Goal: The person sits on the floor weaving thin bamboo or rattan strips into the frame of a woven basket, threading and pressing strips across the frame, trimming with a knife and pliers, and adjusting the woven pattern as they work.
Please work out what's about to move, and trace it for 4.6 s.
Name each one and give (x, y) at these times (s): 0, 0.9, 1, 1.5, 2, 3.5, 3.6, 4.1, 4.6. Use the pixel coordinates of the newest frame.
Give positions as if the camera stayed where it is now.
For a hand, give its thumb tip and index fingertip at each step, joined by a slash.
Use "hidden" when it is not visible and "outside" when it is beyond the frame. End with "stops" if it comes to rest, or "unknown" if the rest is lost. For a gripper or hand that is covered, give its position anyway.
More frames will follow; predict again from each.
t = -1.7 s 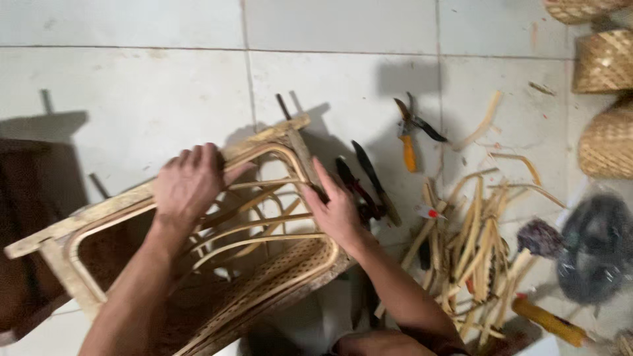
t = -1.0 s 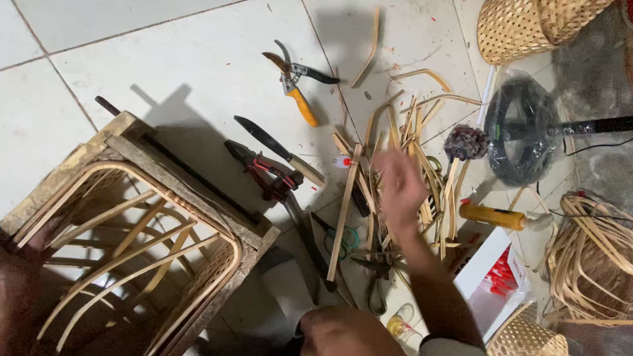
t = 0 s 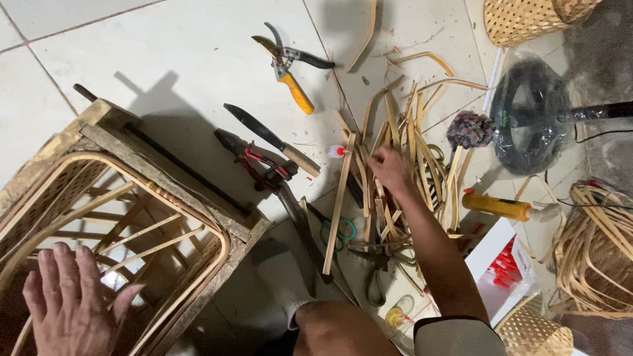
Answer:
woven basket in wooden frame: (94, 247) (89, 264) (94, 262) (89, 279) (87, 283) (95, 279) (91, 280) (91, 282) (103, 270)
curved bamboo strip: hidden (320, 148) (238, 176) (210, 182) (174, 200) (187, 206) (174, 209) (188, 211) (167, 210)
left hand: (133, 292)/(76, 252) (180, 323)/(180, 288) (174, 327)/(183, 290) (236, 273)/(234, 265) (189, 307)/(194, 276) (122, 177)/(69, 176) (119, 182)/(71, 160) (104, 188)/(115, 156) (62, 232)/outside
right hand: (362, 159)/(369, 154) (308, 114)/(298, 110) (234, 147)/(213, 116) (168, 143)/(153, 115) (149, 164)/(135, 138) (149, 185)/(137, 162) (134, 185)/(119, 162) (148, 187)/(137, 167) (162, 159)/(147, 132)

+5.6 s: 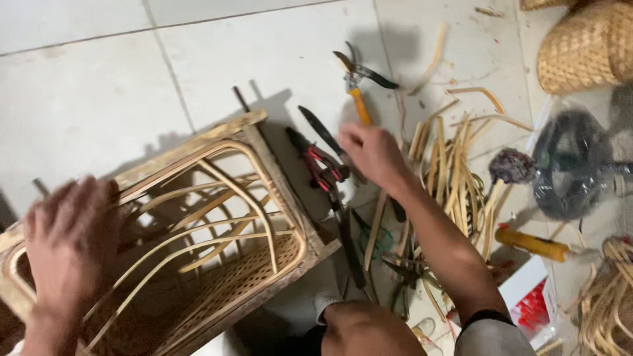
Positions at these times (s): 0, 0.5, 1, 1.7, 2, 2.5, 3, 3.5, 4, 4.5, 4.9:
woven basket in wooden frame: (168, 252) (165, 247) (187, 240) (181, 240) (186, 245) (189, 242) (168, 234) (187, 225) (162, 249) (175, 227) (170, 224)
black-bladed knife with wooden handle: (331, 141) (321, 136) (251, 134) (170, 82) (178, 89) (303, 99) (357, 135) (353, 139) (349, 153) stops
left hand: (124, 210)/(102, 181) (119, 222)/(109, 193) (154, 187)/(129, 175) (150, 200)/(95, 167) (150, 193)/(106, 180) (145, 185)/(100, 180) (80, 208)/(16, 183) (202, 321)/(184, 291) (209, 328)/(191, 308) (197, 318)/(196, 284) (195, 319)/(191, 283)
right hand: (342, 138)/(342, 131) (312, 135)/(317, 123) (223, 143)/(211, 138) (170, 132)/(183, 126) (167, 137)/(184, 130) (294, 105)/(291, 90) (344, 120)/(346, 105) (340, 131)/(340, 106) (299, 220)/(295, 210) (403, 188)/(403, 186) (388, 173)/(394, 171)

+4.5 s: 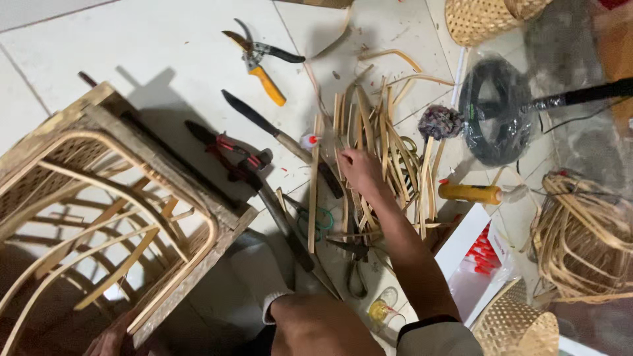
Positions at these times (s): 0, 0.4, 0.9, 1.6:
woven basket in wooden frame: (89, 242) (80, 239) (72, 248) (64, 251)
left hand: (141, 337)/(131, 300) (138, 338)/(125, 300) (151, 334)/(133, 297) (164, 317)/(148, 285)
right hand: (338, 153)/(340, 152) (323, 142)/(330, 140) (322, 101)/(324, 99) (89, 162)/(59, 132)

